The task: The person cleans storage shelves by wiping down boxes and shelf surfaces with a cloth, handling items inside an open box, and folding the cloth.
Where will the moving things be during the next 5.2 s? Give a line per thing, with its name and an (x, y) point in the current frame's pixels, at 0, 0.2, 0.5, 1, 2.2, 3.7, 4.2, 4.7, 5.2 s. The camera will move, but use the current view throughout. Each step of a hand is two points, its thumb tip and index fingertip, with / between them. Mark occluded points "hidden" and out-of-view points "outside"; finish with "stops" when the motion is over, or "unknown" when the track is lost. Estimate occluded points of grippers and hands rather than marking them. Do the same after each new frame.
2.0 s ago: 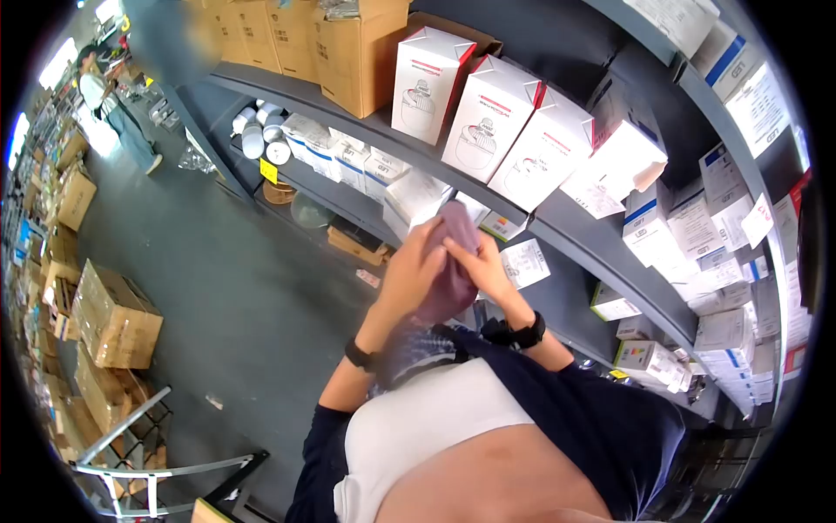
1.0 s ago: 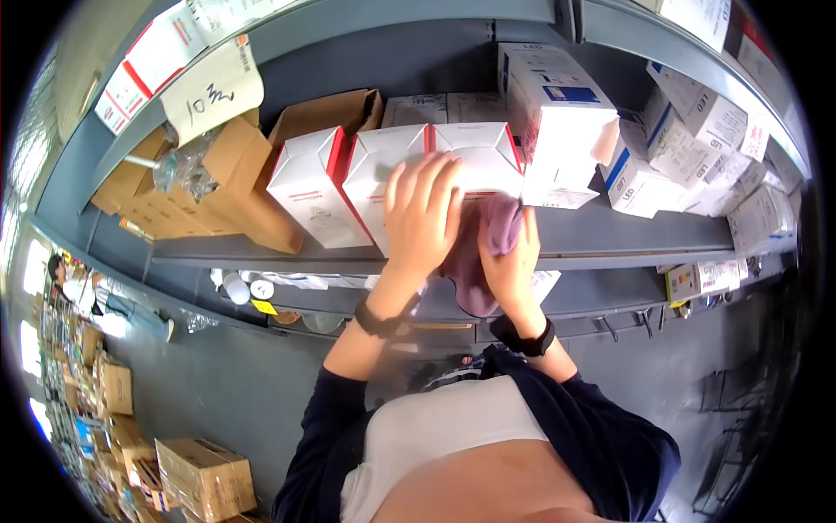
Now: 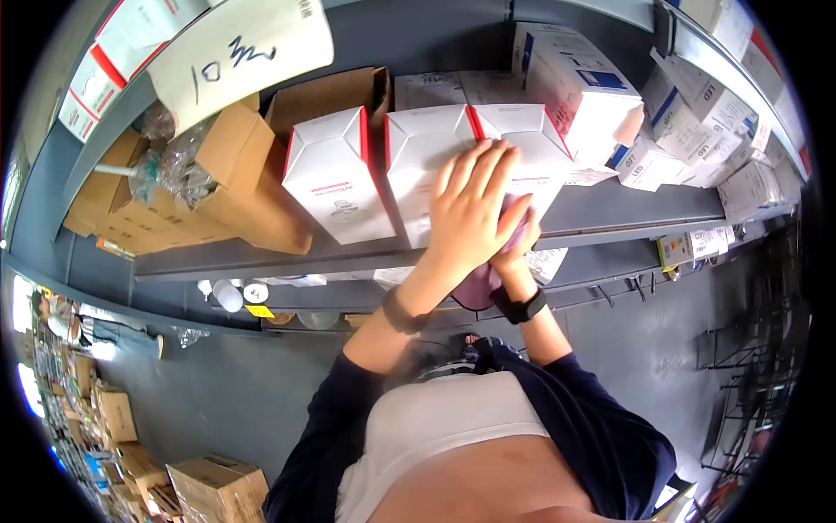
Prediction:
purple cloth: (481, 277) (459, 294) (444, 211) (387, 208) (397, 268) (318, 291) (296, 305) (266, 301) (201, 290)
left hand: (527, 198)/(515, 154) (533, 217)/(509, 155) (461, 263)/(450, 224) (426, 260)/(414, 220) (421, 307)/(404, 270) (301, 250)/(300, 248) (270, 267)/(268, 256) (240, 260)/(241, 252) (186, 271)/(187, 265)
right hand: (499, 209)/(508, 198) (466, 228)/(471, 217) (444, 218)/(448, 210) (400, 209)/(409, 200) (409, 277)/(412, 250) (330, 288)/(322, 263) (281, 281)/(277, 273) (251, 277)/(249, 270) (200, 282)/(195, 271)

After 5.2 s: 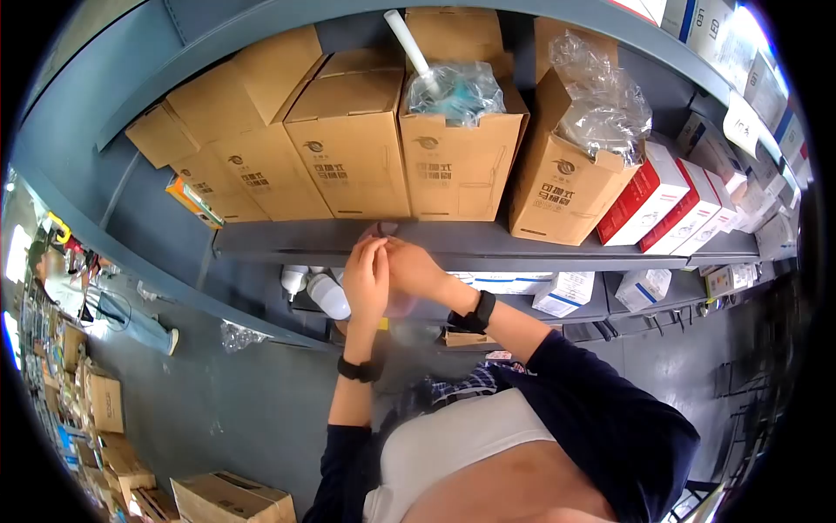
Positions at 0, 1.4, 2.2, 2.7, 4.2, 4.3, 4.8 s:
purple cloth: (392, 281) (462, 278) (465, 275) (469, 276) (470, 274) (468, 273) (494, 278)
teal toilet brush in plastic wrap: (452, 92) (378, 55) (443, 88) (471, 79) stops
white plastic brush holder: (601, 124) (601, 124) (601, 124) (601, 124) (609, 138) (609, 133) (597, 142)
clear plastic bag: (601, 94) (601, 94) (601, 94) (589, 91) (613, 82) stops
left hand: (381, 251)/(381, 243) (308, 46)/(307, 41) (405, 68)/(391, 60) (579, 127)/(558, 62) (618, 165)/(628, 155) (618, 161)/(625, 156) (603, 160)/(621, 153)
right hand: (380, 270)/(373, 255) (483, 269)/(483, 248) (478, 272)/(480, 250) (475, 268)/(480, 257) (470, 273)/(468, 258) (469, 274)/(468, 259) (488, 261)/(492, 239)

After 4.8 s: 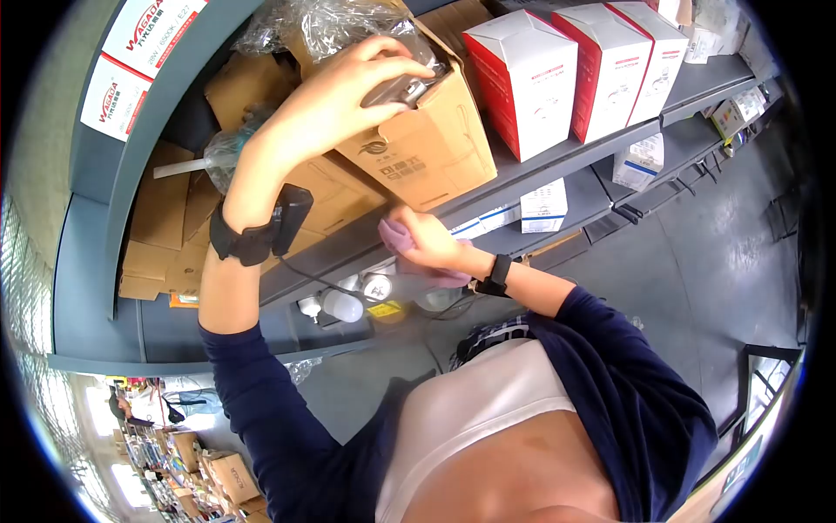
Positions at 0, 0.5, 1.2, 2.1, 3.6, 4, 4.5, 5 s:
purple cloth: (411, 255) (434, 167) (458, 171) (464, 174) (467, 177) stops
white plastic brush holder: (396, 81) (398, 63) (393, 79) (381, 79) (382, 84) (381, 84) (396, 83) (394, 77)
clear plastic bag: (340, 26) (333, 21) (337, 22) (335, 22) (332, 34) (317, 44) (332, 33) (337, 33)
left hand: (399, 104)/(422, 75) (386, 98)/(411, 76) (393, 109)/(416, 83) (373, 100)/(387, 62) (351, 126)/(315, 68) (348, 140)/(335, 108) (380, 126)/(385, 97) (389, 119)/(402, 97)
right hand: (398, 242)/(392, 220) (429, 158)/(403, 99) (448, 149)/(436, 96) (448, 148)/(439, 97) (448, 151)/(439, 105) (451, 150)/(438, 107) (449, 159)/(434, 113) (445, 157)/(432, 106)

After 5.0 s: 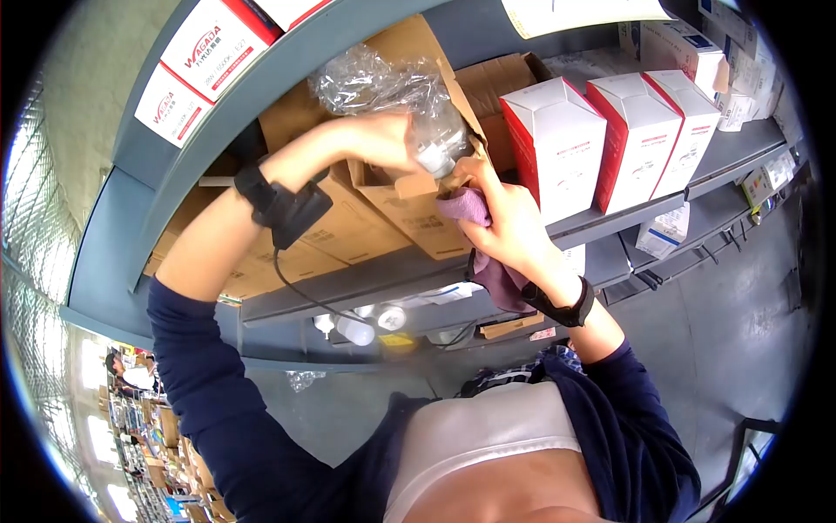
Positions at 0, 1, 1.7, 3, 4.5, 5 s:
purple cloth: (481, 242) (485, 259) (483, 250) (459, 288) (434, 292) (438, 281)
white plastic brush holder: (434, 133) (410, 111) (411, 97) (397, 135) stops
clear plastic bag: (385, 85) (377, 58) (405, 44) (319, 95) stops
left hand: (424, 176)/(438, 155) (393, 142)/(365, 47) (411, 101)/(394, 36) (463, 323)/(439, 282) (440, 296)/(429, 279) (451, 292)/(435, 274)
right hand: (470, 217)/(464, 169) (471, 220)/(463, 179) (472, 211)/(464, 162) (455, 278)/(453, 243) (446, 295)/(418, 276) (442, 285)/(422, 270)

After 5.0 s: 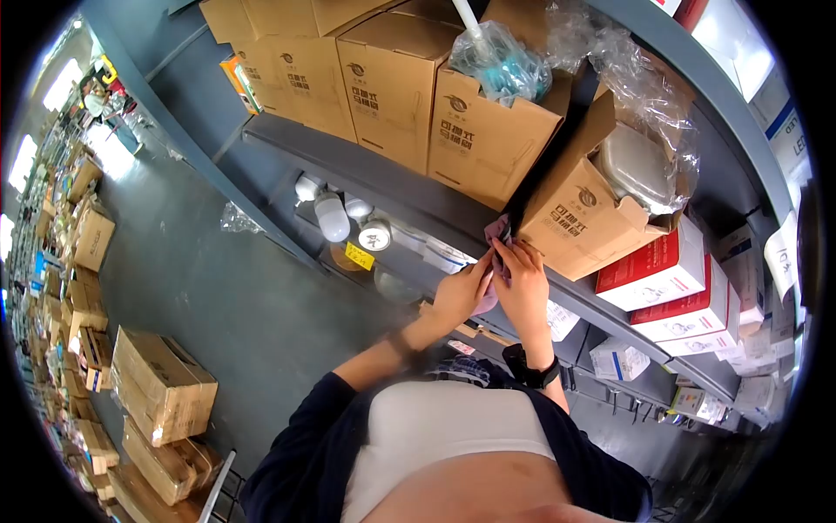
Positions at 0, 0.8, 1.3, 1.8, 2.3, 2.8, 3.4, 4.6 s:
purple cloth: (495, 261) (472, 281) (370, 239) (295, 189) (296, 182) (295, 195) (292, 304) (323, 267)
left hand: (491, 277)/(490, 251) (438, 312)/(447, 299) (351, 279)/(352, 264) (285, 230)/(289, 223) (300, 218)/(303, 212) (302, 234)/(305, 227) (296, 285)/(301, 288) (307, 244)/(310, 233)
right hand: (501, 270)/(498, 244) (485, 260)/(484, 230) (377, 196)/(372, 167) (276, 157)/(274, 132) (265, 151)/(260, 132) (262, 151)/(254, 143) (291, 281)/(289, 270) (333, 265)/(337, 269)

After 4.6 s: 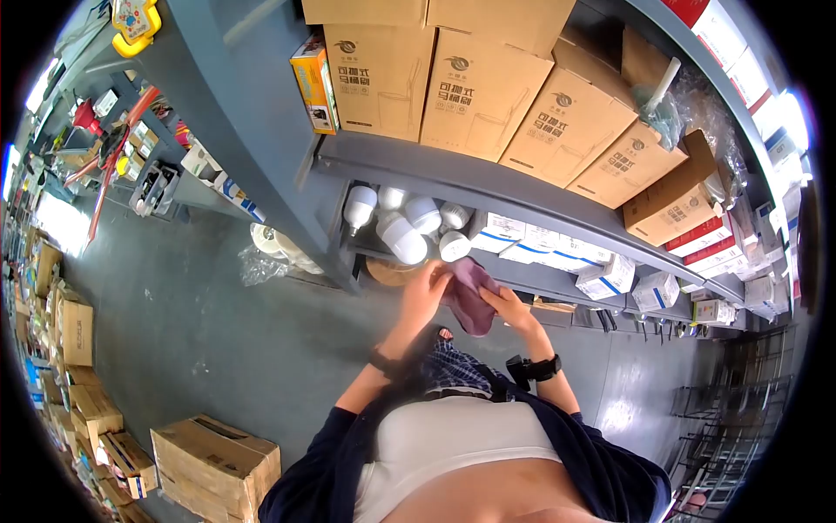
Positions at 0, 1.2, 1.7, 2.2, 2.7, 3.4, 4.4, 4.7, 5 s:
purple cloth: (469, 295) (401, 199) (419, 199) (573, 234) (588, 246) (467, 219) (509, 228) (504, 236) (492, 240)
left hand: (446, 277)/(441, 264) (381, 195)/(375, 186) (410, 213)/(400, 200) (563, 259)/(560, 242) (571, 267)/(569, 254) (445, 247)/(432, 226) (493, 245)/(485, 224) (482, 257)/(473, 244) (470, 260)/(466, 247)
right hand: (481, 290)/(473, 292) (371, 160)/(376, 152) (393, 175)/(396, 161) (574, 217)/(578, 213) (591, 227)/(595, 223) (438, 199)/(445, 169) (502, 203)/(514, 182) (502, 204)/(511, 194) (499, 206)/(505, 203)

